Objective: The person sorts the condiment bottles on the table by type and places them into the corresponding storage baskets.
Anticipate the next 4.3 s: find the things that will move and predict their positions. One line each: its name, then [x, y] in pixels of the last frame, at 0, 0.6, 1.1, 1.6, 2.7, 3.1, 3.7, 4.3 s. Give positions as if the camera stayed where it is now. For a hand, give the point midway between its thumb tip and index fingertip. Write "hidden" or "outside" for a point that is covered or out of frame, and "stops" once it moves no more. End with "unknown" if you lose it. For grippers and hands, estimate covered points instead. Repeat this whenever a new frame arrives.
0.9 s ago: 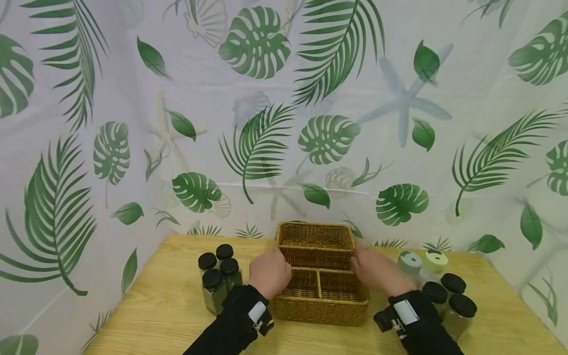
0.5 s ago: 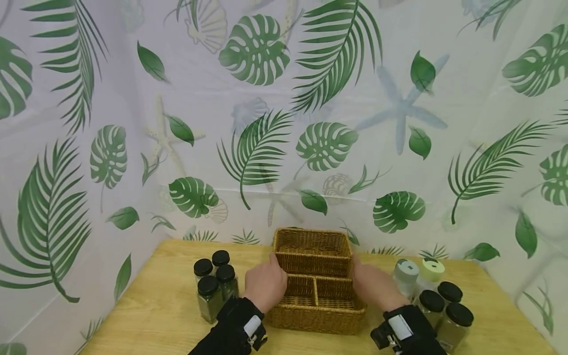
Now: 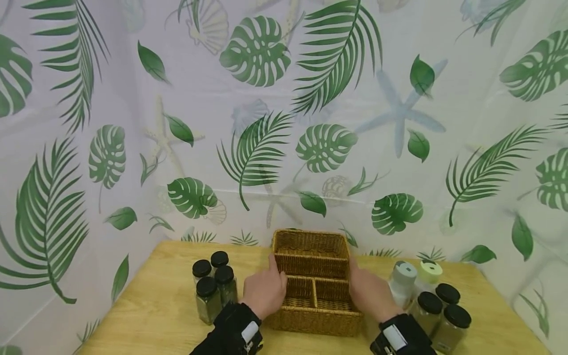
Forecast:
wicker divided basket: [313, 284] [313, 284] [313, 285] [314, 296] [317, 319] stops
left hand: [288, 257] [288, 256] [288, 259] [287, 269] [286, 292] stops
right hand: [355, 257] [354, 256] [356, 259] [355, 269] [361, 292] [363, 296] [366, 284] [396, 263]

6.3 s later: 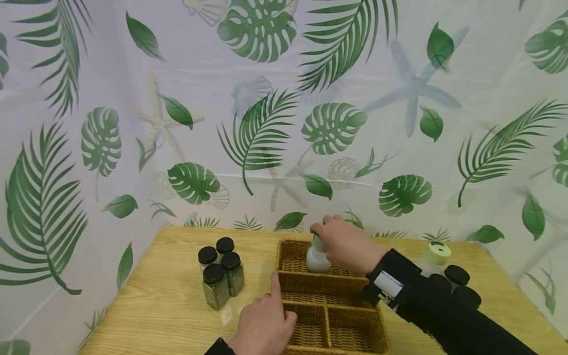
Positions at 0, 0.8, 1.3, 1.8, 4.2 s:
shaker with pale blue cap: [318, 253] [302, 257] [302, 256] stops
right hand: [325, 236] [307, 242] [306, 238] [345, 231] unknown

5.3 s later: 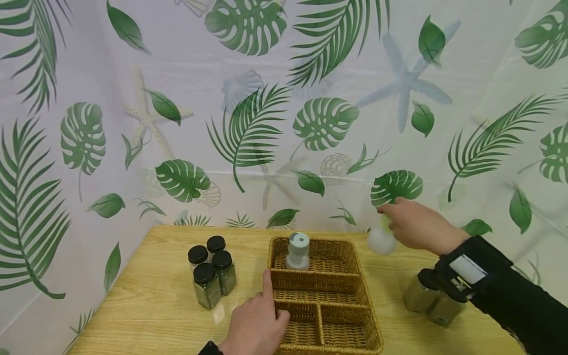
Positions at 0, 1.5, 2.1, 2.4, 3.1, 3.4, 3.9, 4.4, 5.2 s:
shaker with pale green cap: [383, 236] [330, 256] [331, 256] [331, 256] [335, 252] stops
right hand: [384, 216] [334, 242] [333, 240] [333, 238] [346, 235] [365, 236] [394, 249] [409, 264] [419, 272]

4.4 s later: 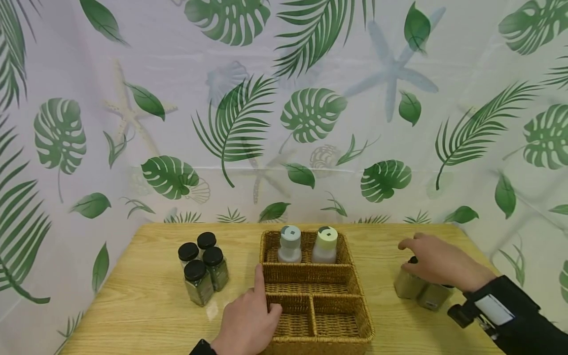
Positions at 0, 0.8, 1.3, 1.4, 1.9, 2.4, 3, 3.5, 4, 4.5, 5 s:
black-lidded jar of brown spice: [409, 281] [406, 277] [402, 275] [400, 273] [395, 263] [385, 254] [355, 253] [330, 259] [312, 271] [297, 276] [289, 277]
right hand: [399, 253] [408, 261] [405, 257] [404, 256] [398, 247] [386, 239] [358, 238] [336, 242] [318, 257] [303, 264] [293, 266]

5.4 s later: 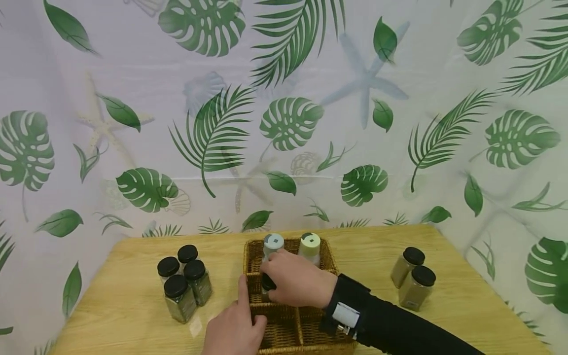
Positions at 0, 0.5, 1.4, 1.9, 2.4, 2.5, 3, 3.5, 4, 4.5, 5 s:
right hand: [275, 276] [272, 275] [271, 272] [286, 264] [313, 255] [319, 254] [344, 252] [367, 249] [382, 248] [398, 249] [402, 248]

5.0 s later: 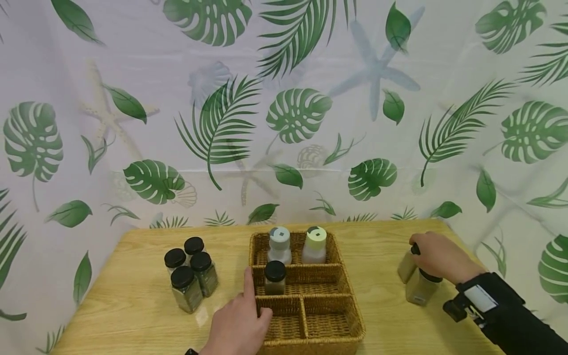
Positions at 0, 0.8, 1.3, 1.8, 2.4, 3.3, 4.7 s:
black-lidded jar of brown spice: [409, 262] [391, 247] [359, 254] [327, 267] [309, 277] stops
right hand: [410, 244] [387, 230] [358, 233] [326, 246] [309, 260] [303, 265] [364, 256]

